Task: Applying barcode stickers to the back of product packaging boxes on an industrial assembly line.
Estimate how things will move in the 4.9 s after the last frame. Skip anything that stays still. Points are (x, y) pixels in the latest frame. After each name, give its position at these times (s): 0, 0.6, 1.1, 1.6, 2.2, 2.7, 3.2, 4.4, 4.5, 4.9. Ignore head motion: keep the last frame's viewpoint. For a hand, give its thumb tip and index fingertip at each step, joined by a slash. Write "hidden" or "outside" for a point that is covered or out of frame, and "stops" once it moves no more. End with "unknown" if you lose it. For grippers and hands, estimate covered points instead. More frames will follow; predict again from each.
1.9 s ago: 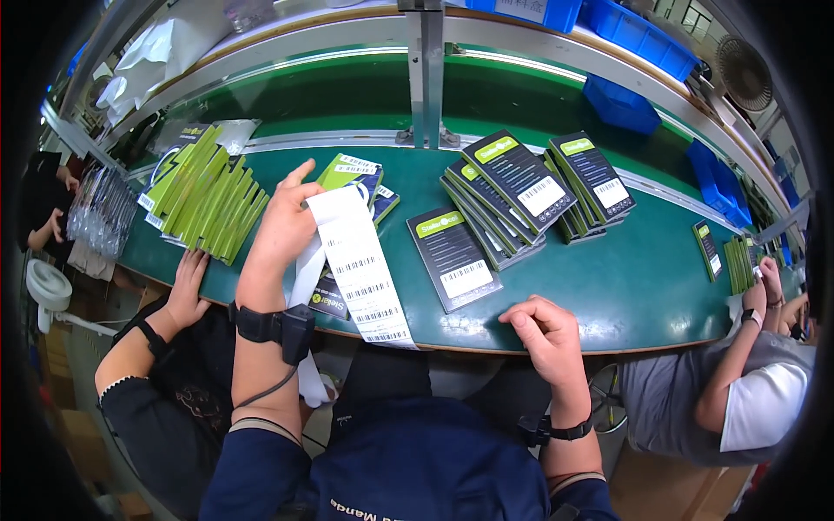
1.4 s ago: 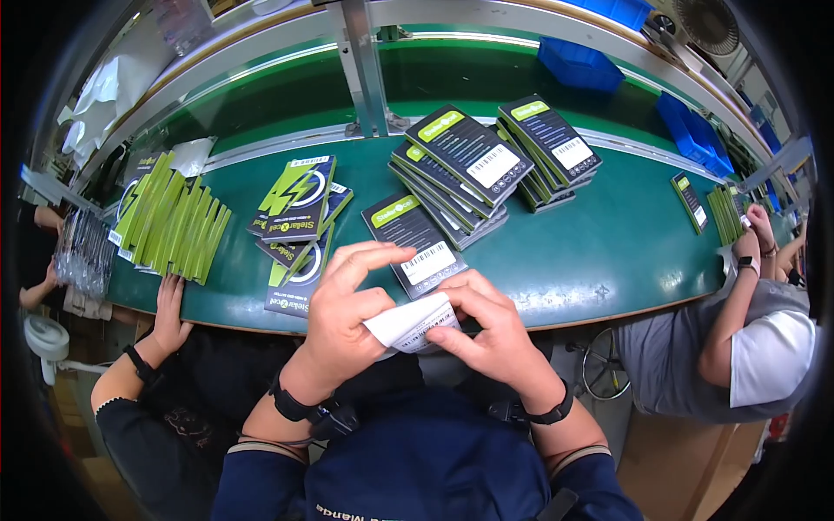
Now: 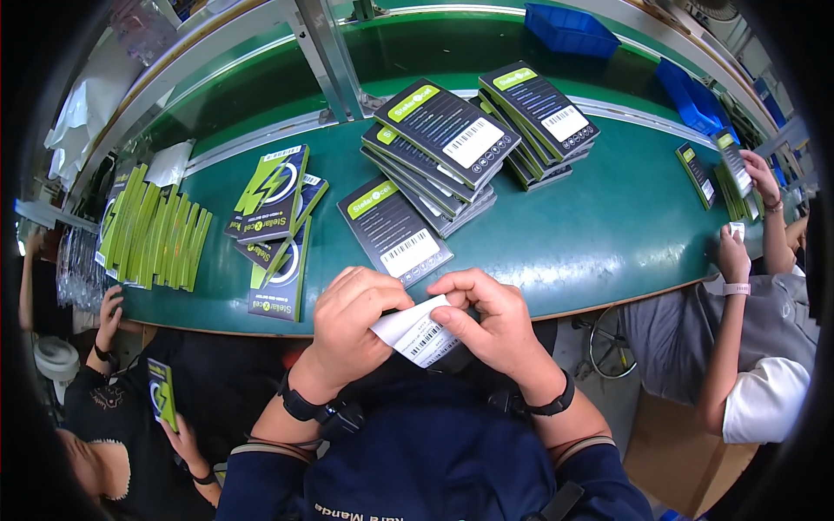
white barcode label strip: (420, 332) (415, 339) (433, 337) (400, 341) (404, 344) (404, 342) (409, 340) (400, 351) (403, 348) (409, 335)
white barcode sticker: hidden (423, 338) (461, 296) (439, 283) (425, 286) (424, 282) (426, 281) (435, 290) stops
left hand: (420, 314)/(409, 303) (420, 321)/(399, 320) (413, 318)/(398, 319) (403, 331)/(385, 325) (418, 338)/(385, 338) (419, 336)/(386, 336) (419, 333)/(393, 331) (408, 342)/(386, 337) (409, 341)/(388, 335) (413, 328)/(384, 330)
right hand: (430, 316)/(431, 288) (430, 318)/(434, 308) (480, 275)/(486, 268) (452, 264)/(462, 257) (439, 263)/(447, 258) (439, 262)/(447, 257) (442, 261)/(450, 259) stops

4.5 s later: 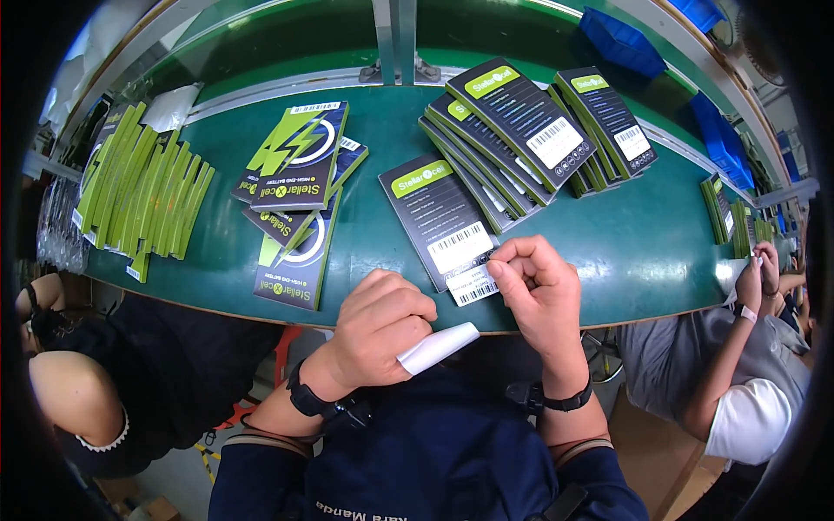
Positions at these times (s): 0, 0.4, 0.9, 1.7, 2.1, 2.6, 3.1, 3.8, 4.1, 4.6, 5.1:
white barcode label strip: (438, 348) (445, 334) (449, 332) (420, 356) (406, 386) (425, 407) (421, 416) (307, 261) (303, 248) (296, 257) (275, 228)
green and black battery box: (294, 155) (294, 155) (294, 155) (294, 155) (294, 155) (294, 155) (294, 155) (294, 155) (294, 155) (294, 155) (328, 78)
green and black battery box: (439, 220) (439, 220) (439, 220) (438, 257) (440, 284) (465, 361) (448, 362) (258, 169) (281, 164) (270, 178) (255, 141)
white barcode sticker: (473, 285) (472, 285) (469, 285) (456, 327) (452, 357) (507, 351) (457, 334) (257, 140) (273, 137) (253, 154) (244, 109)
left hand: (444, 340)/(423, 334) (448, 326)/(418, 327) (442, 324)/(420, 324) (429, 345)/(404, 346) (414, 381)/(387, 378) (429, 399)/(434, 385) (423, 397)/(427, 391) (248, 210)/(250, 208) (266, 189)/(274, 186) (245, 192)/(257, 179) (227, 144)/(242, 131)
right hand: (487, 263)/(497, 260) (487, 264)/(496, 260) (485, 265)/(497, 261) (476, 323)/(472, 280) (471, 327)/(452, 310) (506, 353)/(503, 322) (470, 369)/(456, 333) (585, 245)/(601, 208) (579, 232)/(590, 196) (377, 271)/(376, 204) (316, 130)/(335, 87)

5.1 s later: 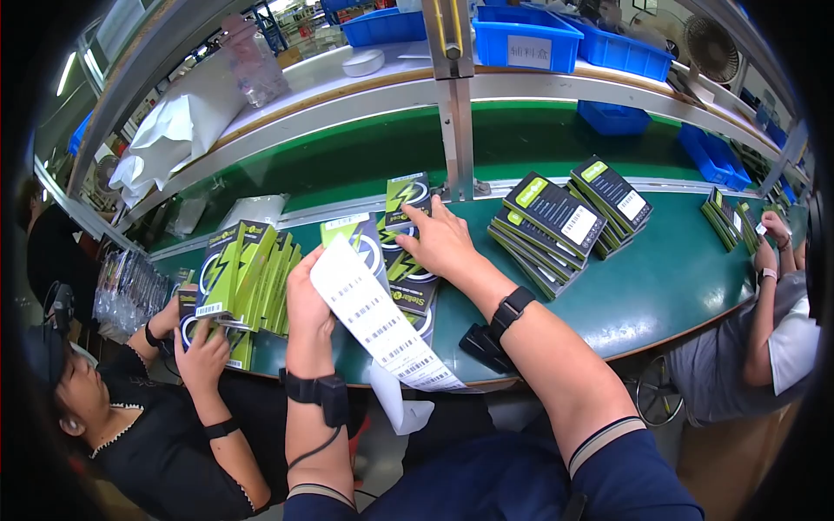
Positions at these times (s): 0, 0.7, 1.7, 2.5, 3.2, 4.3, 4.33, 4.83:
white barcode label strip: (375, 317) (374, 315) (382, 343) (481, 390) (447, 420) (380, 394) (382, 399) (336, 383)
green and black battery box: (407, 198) (381, 241) hidden hidden hidden hidden hidden hidden
green and black battery box: (352, 247) (352, 242) (357, 276) (370, 327) (370, 327) (330, 292) (330, 293) (320, 298)
small pile of green battery boxes: (409, 274) (419, 273) (362, 254) (362, 261) (362, 261) (369, 292) (368, 293) (359, 277)
white barcode sticker: (345, 221) (351, 218) (356, 257) (361, 281) (361, 281) hidden hidden hidden
left hand: (332, 249)/(342, 239) (338, 239)/(347, 236) (369, 296)/(365, 291) (473, 362)/(467, 359) (436, 426)/(434, 416) (369, 393)/(377, 385) (372, 399)/(380, 391) (307, 374)/(301, 370)
right hand: (400, 239)/(408, 204) (398, 313)/(383, 279) (367, 291)/(393, 251) (604, 253)/(603, 227) (385, 238)/(385, 211) (365, 258)/(373, 233) (363, 259)/(373, 230) (326, 313)/(290, 297)

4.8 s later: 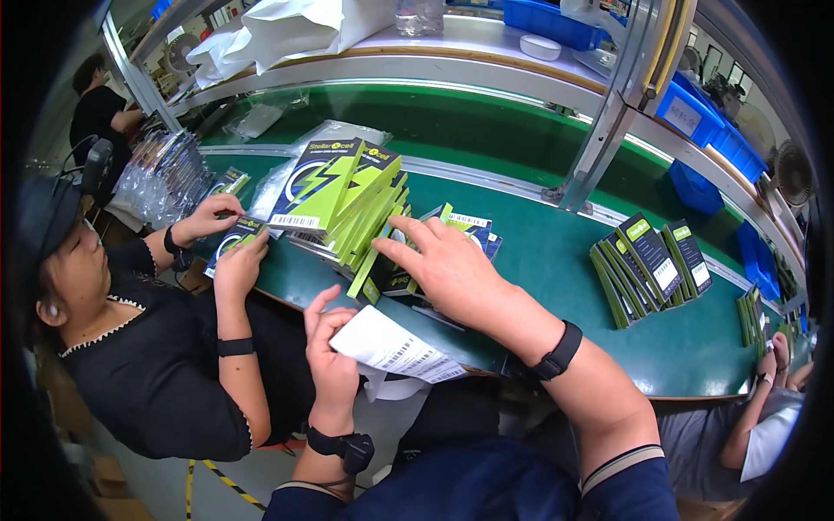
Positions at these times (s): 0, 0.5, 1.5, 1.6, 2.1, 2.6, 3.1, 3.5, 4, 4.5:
white barcode label strip: (395, 348) (419, 361) (485, 378) (494, 375) (557, 295) (558, 298) (582, 317) (597, 313) (577, 304) (560, 297)
green and black battery box: (420, 254) (421, 232) (455, 253) stops
small pile of green battery boxes: (467, 247) (473, 263) stops
stack of black battery boxes: (628, 277) (628, 277) (628, 277) (628, 277) (614, 267) (611, 283) (640, 325) (648, 327) (670, 300) (626, 303)
green and black battery box: (650, 257) (650, 257) (650, 257) (650, 257) (636, 252) (628, 264) (653, 310) (659, 311) (647, 299) (635, 287)
left hand: (364, 329)/(360, 323) (393, 348)/(394, 337) (471, 360)/(468, 357) (482, 358)/(480, 355) (566, 210)/(575, 207) (577, 217)/(590, 220) (604, 255)/(617, 256) (620, 254)/(633, 249) (720, 297)/(726, 290) (603, 241)/(608, 227)
right hand: (415, 272)/(384, 241) (407, 279)/(398, 266) (564, 340)/(564, 330) (582, 337)/(583, 328) (646, 273)/(661, 251) (635, 288)/(644, 264) (648, 349)/(661, 318) (651, 347)/(665, 314) (635, 317)/(656, 287) (651, 322)/(659, 298)

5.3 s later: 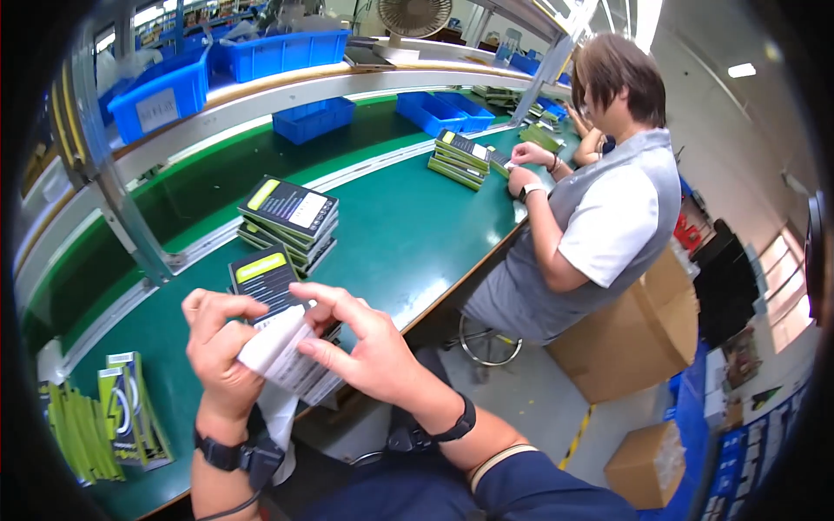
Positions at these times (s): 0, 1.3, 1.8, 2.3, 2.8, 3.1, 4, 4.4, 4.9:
white barcode label strip: (289, 358) (299, 395) (308, 424) (323, 422) (315, 415) (315, 413) (319, 417) (314, 452) (296, 460)
green and black battery box: (268, 287) (268, 287) (268, 287) (268, 287) (268, 287) (268, 287) (293, 338) (311, 404) (269, 401)
white barcode sticker: hidden (303, 393) (366, 348) (331, 342) (325, 344) (324, 343) (340, 363) (318, 353) (275, 363)
left hand: (277, 337)/(254, 344) (310, 369)/(295, 365) (299, 414)/(294, 406) (318, 412)/(312, 403) (313, 406)/(300, 396) (308, 401)/(298, 394) (304, 402)/(302, 394) (324, 447)/(322, 428) (282, 431)/(284, 419)
right hand: (304, 347)/(294, 287) (323, 370)/(325, 355) (380, 318)/(382, 313) (342, 314)/(348, 315) (338, 319)/(343, 319) (340, 321)/(348, 318) (335, 312)/(320, 302) (325, 419)/(285, 329) (311, 379)/(308, 384)

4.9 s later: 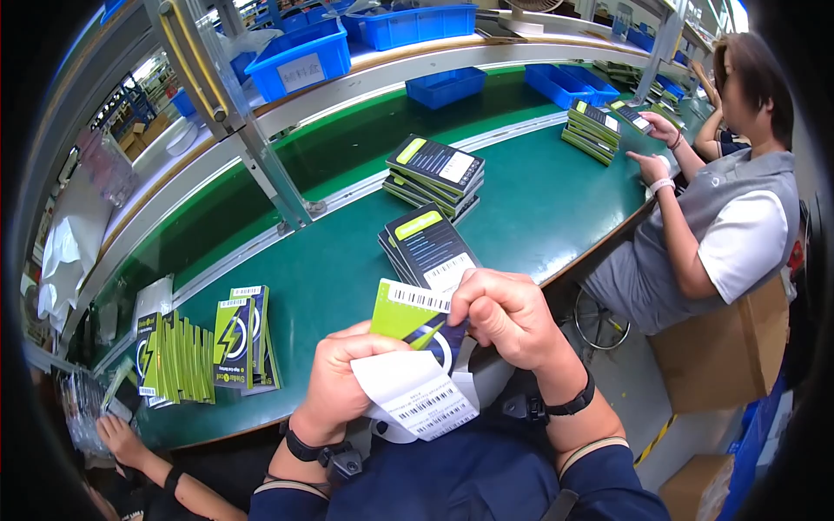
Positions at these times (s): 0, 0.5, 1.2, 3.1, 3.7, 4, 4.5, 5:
white barcode label strip: (414, 393) (365, 333) (417, 349) (407, 385) (433, 399) (391, 358) (402, 335) (438, 352)
green and black battery box: (417, 326) (348, 284) stops
green and black battery box: (433, 247) (433, 247) (433, 247) (436, 308) (437, 330) (372, 290) (340, 292) (340, 292)
white barcode sticker: (420, 298) (348, 260) (348, 260) (348, 260) (348, 260) hidden hidden hidden
white barcode sticker: hidden hidden hidden (477, 340) (428, 297) (375, 265) (340, 258) (340, 258)
white barcode sticker: hidden hidden hidden hidden hidden hidden (407, 330) (481, 294)
left hand: (410, 364)/(415, 353) (343, 308)/(342, 301) (417, 339)/(413, 329) (419, 342)/(433, 328) (432, 376)/(436, 362) (369, 321)/(371, 313) (392, 323)/(377, 322) (413, 342)/(395, 348)
right hand: (459, 311)/(451, 319) (442, 325)/(443, 314) (437, 334)/(440, 317) (490, 295)/(466, 282) (447, 332)/(427, 310) (500, 285)/(491, 314) (437, 323)/(437, 300) (496, 279)/(501, 274)

